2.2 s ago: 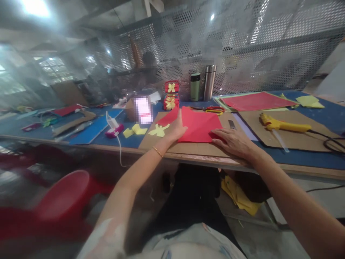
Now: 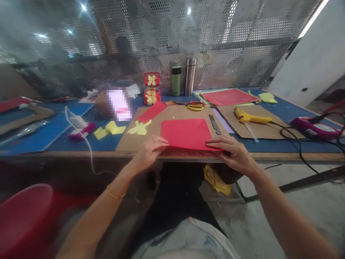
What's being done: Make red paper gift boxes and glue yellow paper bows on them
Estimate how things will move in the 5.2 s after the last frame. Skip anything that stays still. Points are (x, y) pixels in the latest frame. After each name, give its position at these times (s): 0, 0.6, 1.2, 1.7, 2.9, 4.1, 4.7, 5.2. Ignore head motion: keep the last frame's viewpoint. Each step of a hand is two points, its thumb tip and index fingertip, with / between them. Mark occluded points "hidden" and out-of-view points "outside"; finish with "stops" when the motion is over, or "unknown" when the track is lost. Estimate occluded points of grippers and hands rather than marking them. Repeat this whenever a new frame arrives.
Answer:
red paper sheet: (187, 135) (186, 129) (184, 129) (182, 129) (183, 130) (183, 130) stops
left hand: (164, 146)/(170, 148) (166, 126)/(165, 131) (166, 123)/(165, 126) (165, 123)/(162, 127) (162, 125)/(162, 123) (164, 125)/(167, 123) (166, 127)/(164, 125) (170, 122)/(168, 121)
right hand: (215, 149)/(204, 147) (205, 127)/(206, 120) (197, 131)/(200, 131) stops

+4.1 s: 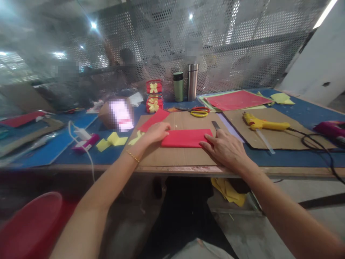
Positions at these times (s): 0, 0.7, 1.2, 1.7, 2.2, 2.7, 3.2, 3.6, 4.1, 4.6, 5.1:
red paper sheet: (187, 138) (187, 138) (185, 136) (184, 138) (182, 157) (176, 161) (184, 162) (185, 166) (188, 166) (191, 157) (187, 132)
left hand: (167, 134)/(170, 131) (169, 136)/(167, 134) (172, 131)/(171, 130) (165, 131)/(162, 132) (157, 147)/(153, 148) (152, 151)/(149, 152) (155, 153)/(154, 144) (153, 154)/(152, 156) (155, 155)/(153, 158) (158, 150)/(158, 148) (162, 133)/(165, 132)
right hand: (201, 142)/(207, 141) (200, 142)/(206, 141) (200, 141)/(205, 140) (209, 129)/(211, 125) (216, 138)/(214, 141) (221, 135)/(214, 144) (205, 149)/(209, 150) (209, 152)/(211, 151) (212, 153)/(215, 152) (213, 145)/(217, 143) (208, 135)/(207, 136)

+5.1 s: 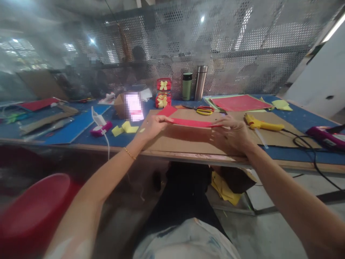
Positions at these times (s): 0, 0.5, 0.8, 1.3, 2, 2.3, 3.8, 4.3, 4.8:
red paper sheet: (193, 124) (192, 135) stops
left hand: (171, 124)/(173, 123) (172, 138)/(173, 140) (171, 137)/(173, 141) (172, 139)/(174, 140) (171, 138)/(170, 143) (171, 138)/(169, 143) (168, 140)/(170, 143) (174, 141)/(174, 141) (187, 137)/(180, 138)
right hand: (212, 127)/(210, 129) (212, 142)/(207, 144) (214, 142)/(207, 144) (215, 143)/(209, 144) (215, 146)/(213, 147) (216, 145)/(214, 148) (220, 146)/(216, 153) (219, 147)/(215, 153) (210, 143)/(216, 150)

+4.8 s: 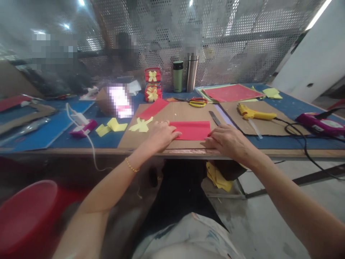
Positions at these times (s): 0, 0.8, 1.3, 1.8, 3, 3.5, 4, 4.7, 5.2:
left hand: (180, 133)/(173, 135) (180, 131)/(186, 124) (181, 130)/(188, 123) (183, 131)/(188, 123) (181, 128)/(178, 121) (194, 139)/(186, 126) (194, 138)/(186, 126) (186, 137)/(185, 126) (187, 137)/(185, 126)
right hand: (205, 138)/(211, 145) (197, 134)/(193, 128) (203, 132)/(205, 133) (190, 136)/(186, 133) (190, 136)/(187, 133) (190, 134)/(187, 130) (198, 133)/(201, 131) (191, 131)/(190, 130) (220, 120)/(220, 120)

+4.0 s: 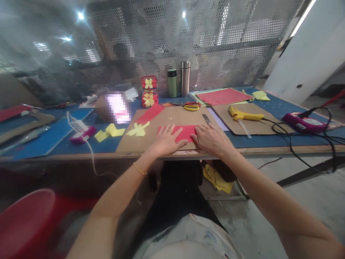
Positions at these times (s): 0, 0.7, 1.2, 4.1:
small grey knife: (208, 122) (208, 122) (207, 120) (195, 118)
right hand: (192, 135)/(196, 133) (186, 133)/(185, 133) (213, 122)/(213, 122) (196, 97)/(198, 99)

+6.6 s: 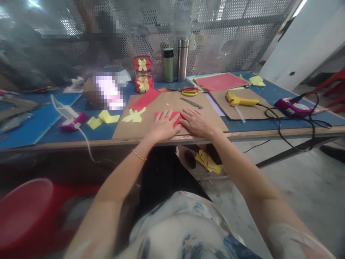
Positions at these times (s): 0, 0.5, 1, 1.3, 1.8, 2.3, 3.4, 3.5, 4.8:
left hand: (179, 125)/(178, 115) (179, 126)/(177, 116) (169, 128)/(165, 118) (169, 135)/(159, 119) (170, 149)/(163, 128) (176, 139)/(162, 133) (182, 128)/(173, 116) (181, 130)/(173, 116) (162, 116)/(166, 118)
right hand: (179, 120)/(178, 116) (202, 121)/(200, 117) (176, 133)/(177, 121) (176, 134)/(177, 121) (181, 133)/(182, 121) (173, 123)/(173, 114) (197, 115)/(199, 116) (191, 118)/(190, 117) (196, 116)/(197, 117)

